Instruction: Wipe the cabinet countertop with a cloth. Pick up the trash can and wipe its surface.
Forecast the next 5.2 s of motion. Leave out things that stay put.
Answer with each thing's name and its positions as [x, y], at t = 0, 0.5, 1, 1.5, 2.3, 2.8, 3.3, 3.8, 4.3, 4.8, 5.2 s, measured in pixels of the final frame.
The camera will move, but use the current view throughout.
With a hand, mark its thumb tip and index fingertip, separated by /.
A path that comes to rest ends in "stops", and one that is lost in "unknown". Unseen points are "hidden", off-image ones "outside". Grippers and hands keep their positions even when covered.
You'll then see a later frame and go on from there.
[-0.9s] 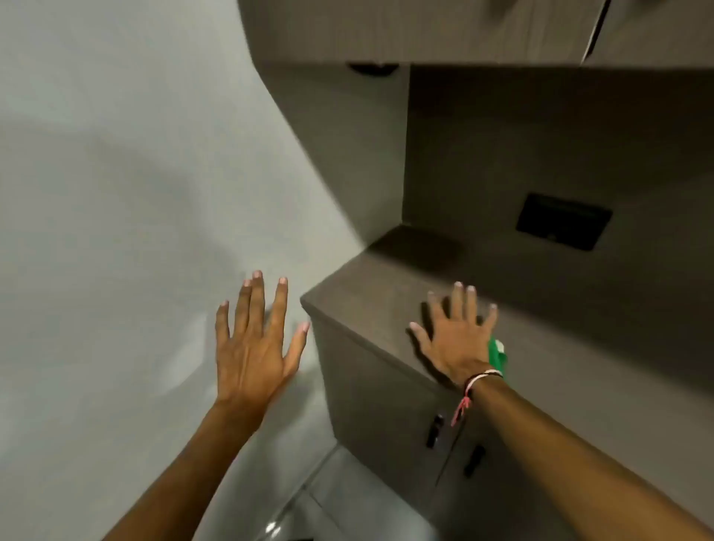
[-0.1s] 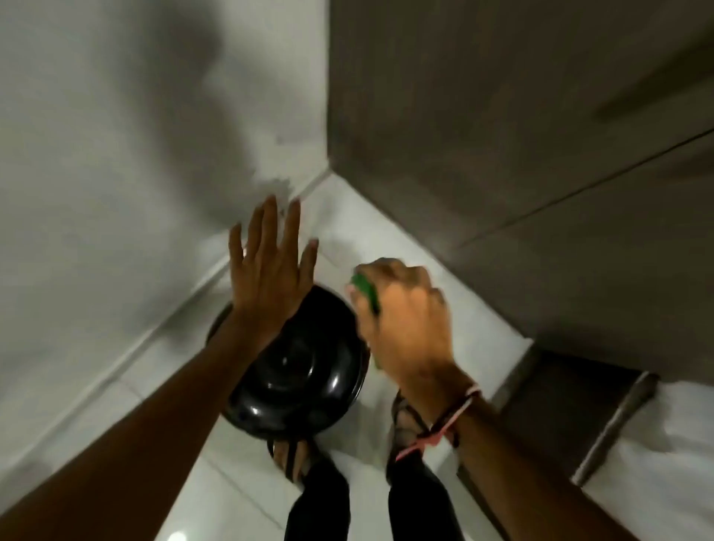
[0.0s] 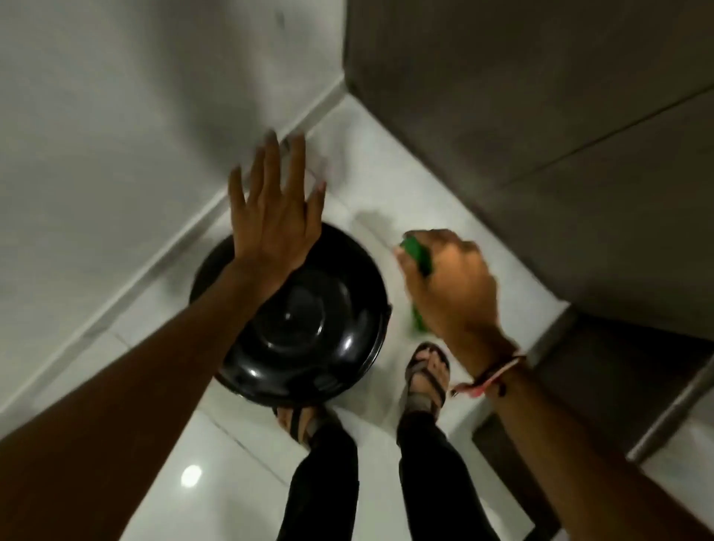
green cloth: [418, 263] [364, 282] [288, 306] [265, 297] [265, 357] [303, 324] [296, 326] [289, 330] [309, 313] [312, 328] [292, 344]
black lidded trash can: [295, 315] [276, 353] [216, 392] [192, 395] [239, 391] [256, 388] [268, 385] [266, 384] [275, 396] [264, 400] [265, 415]
left hand: [321, 183]/[297, 135] [275, 286]/[261, 295] [230, 413]/[182, 376] [222, 417]/[161, 387] [174, 401]/[158, 365] unknown
right hand: [399, 245]/[406, 239] [333, 262]/[349, 251] [268, 292]/[283, 298] [245, 289]/[258, 288] [259, 362]/[251, 348] [295, 316]/[295, 308] [327, 342]/[325, 350] [279, 328]/[284, 316] [297, 307]/[302, 298] [302, 338]/[303, 322] [277, 342]/[275, 330]

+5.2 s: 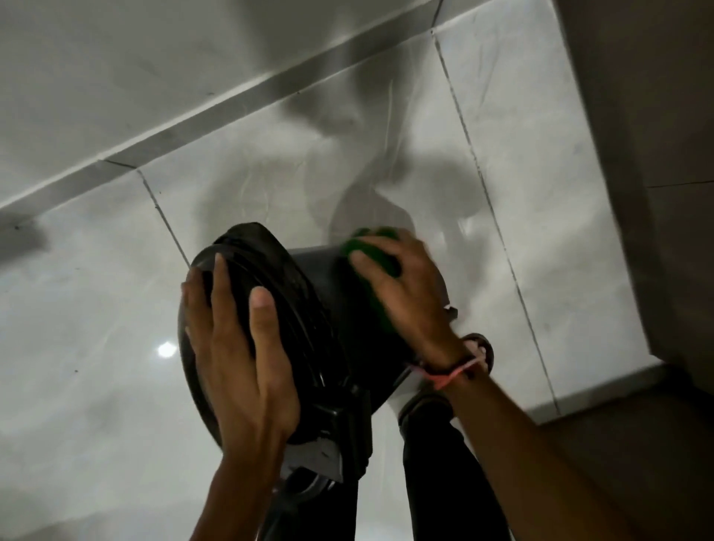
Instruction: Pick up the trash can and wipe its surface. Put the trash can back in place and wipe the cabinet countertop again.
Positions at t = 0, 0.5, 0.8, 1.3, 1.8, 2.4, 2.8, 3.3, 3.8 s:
green cloth: [373, 262] [360, 285] [430, 286] [426, 296] [404, 363] [421, 380] [461, 315] outside hidden
black lidded trash can: [312, 340] [316, 350] [326, 365] [317, 365] [318, 385] [317, 390] [335, 398] [403, 285] hidden
left hand: [248, 301]/[215, 254] [279, 314]/[247, 262] [321, 373]/[296, 304] [312, 381]/[292, 313] [321, 420]/[299, 353] [301, 418]/[281, 350] [363, 385]/[305, 334] [413, 123]/[354, 152] unknown
right hand: [353, 250]/[353, 234] [345, 286]/[344, 259] [420, 274]/[422, 271] [420, 287]/[421, 287] [397, 358]/[396, 332] [409, 387]/[415, 353] [472, 298]/[461, 297] outside unknown

